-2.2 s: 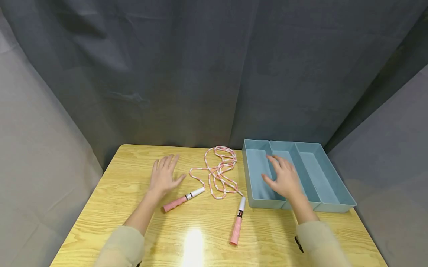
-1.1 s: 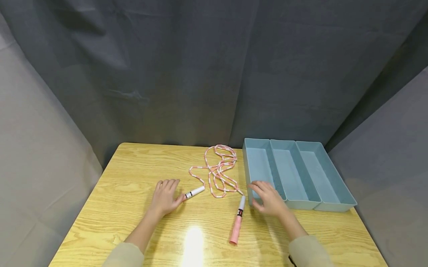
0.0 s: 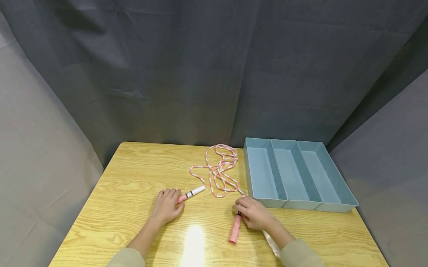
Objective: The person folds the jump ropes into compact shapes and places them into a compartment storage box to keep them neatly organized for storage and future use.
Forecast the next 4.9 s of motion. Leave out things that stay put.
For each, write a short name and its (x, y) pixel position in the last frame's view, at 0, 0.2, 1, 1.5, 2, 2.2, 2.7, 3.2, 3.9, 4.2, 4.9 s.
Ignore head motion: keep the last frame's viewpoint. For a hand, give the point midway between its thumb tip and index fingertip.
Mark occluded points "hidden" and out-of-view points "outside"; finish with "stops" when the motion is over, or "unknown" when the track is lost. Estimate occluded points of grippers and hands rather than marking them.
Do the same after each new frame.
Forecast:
pink and white jump rope: (218, 175) (218, 175) (218, 175) (218, 175) (218, 175) (218, 175) (218, 175) (218, 174) (218, 175) (218, 175) (219, 185)
left hand: (189, 196) (189, 196) (189, 197) (189, 197) (189, 198) (189, 198) (191, 197) (196, 196) (204, 194) (208, 197) (217, 199)
right hand: (244, 208) (243, 211) (243, 212) (243, 212) (242, 212) (241, 212) (240, 210) (239, 206) (235, 200) (232, 199) (228, 194)

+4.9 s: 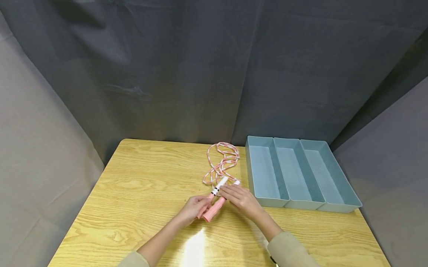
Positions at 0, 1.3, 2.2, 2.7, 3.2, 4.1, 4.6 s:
pink and white jump rope: (220, 184) (219, 194) (221, 196) (220, 195) stops
left hand: (219, 199) (223, 204) (225, 207) (225, 204) (225, 205) (223, 210) (222, 208)
right hand: (230, 194) (227, 192) (229, 188) (228, 186) (227, 186) (229, 182) (230, 179)

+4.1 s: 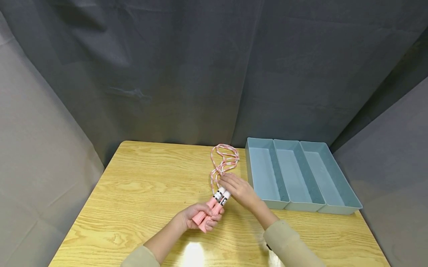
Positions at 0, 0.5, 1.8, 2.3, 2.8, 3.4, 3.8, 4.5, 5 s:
pink and white jump rope: (220, 194) (220, 194) (220, 191) (221, 189) (219, 185) (217, 183) (215, 179) (213, 176) (211, 174)
left hand: (223, 211) (222, 210) (221, 208) (221, 205) (220, 200) (218, 197) (217, 194) (214, 192) (212, 189)
right hand: (229, 184) (230, 181) (233, 174) (233, 176) (232, 177) (229, 180) (228, 184) (229, 186) (230, 188)

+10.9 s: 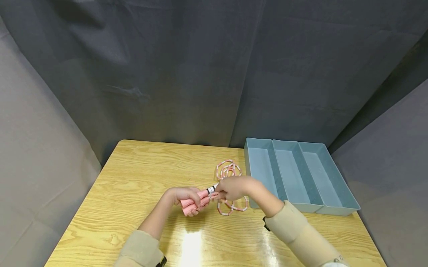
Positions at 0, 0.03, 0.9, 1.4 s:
pink and white jump rope: (211, 191) (211, 191) (215, 203) (216, 204)
left hand: (210, 204) (209, 205) (212, 212) (215, 213)

